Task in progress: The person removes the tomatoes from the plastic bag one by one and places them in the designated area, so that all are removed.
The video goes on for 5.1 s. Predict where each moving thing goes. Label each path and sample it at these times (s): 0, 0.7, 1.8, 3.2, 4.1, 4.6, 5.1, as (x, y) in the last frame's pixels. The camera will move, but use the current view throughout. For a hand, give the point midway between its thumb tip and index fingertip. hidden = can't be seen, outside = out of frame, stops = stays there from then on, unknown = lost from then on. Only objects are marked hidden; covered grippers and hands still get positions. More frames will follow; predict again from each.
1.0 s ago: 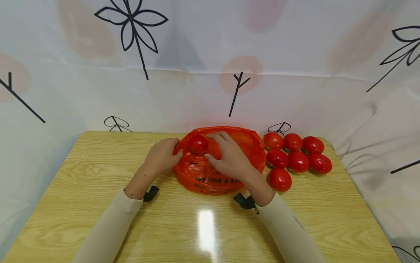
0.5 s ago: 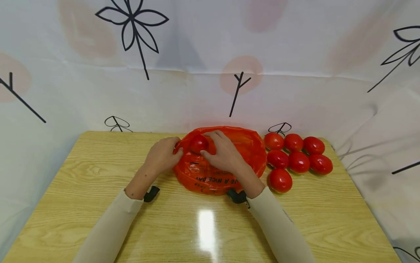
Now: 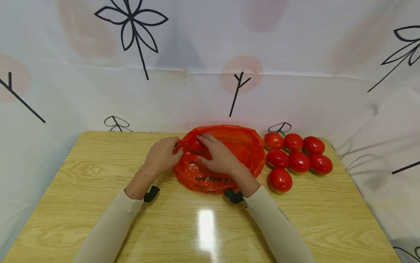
red tomato: (198, 145) (197, 150) (200, 150) (223, 151) (237, 156) (249, 162) (263, 163)
right hand: (203, 148) (201, 149) (203, 150) (228, 153) (246, 159) (257, 165) (271, 167)

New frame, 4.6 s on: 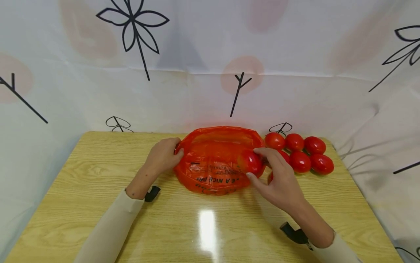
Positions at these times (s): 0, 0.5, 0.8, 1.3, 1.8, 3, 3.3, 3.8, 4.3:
red tomato: (250, 162) (264, 164) (273, 164) (287, 168) (298, 171) (310, 181) (308, 182) (305, 183) hidden
right hand: (258, 165) (272, 167) (282, 168) (295, 171) (307, 173) (315, 181) (313, 183) (311, 185) unknown

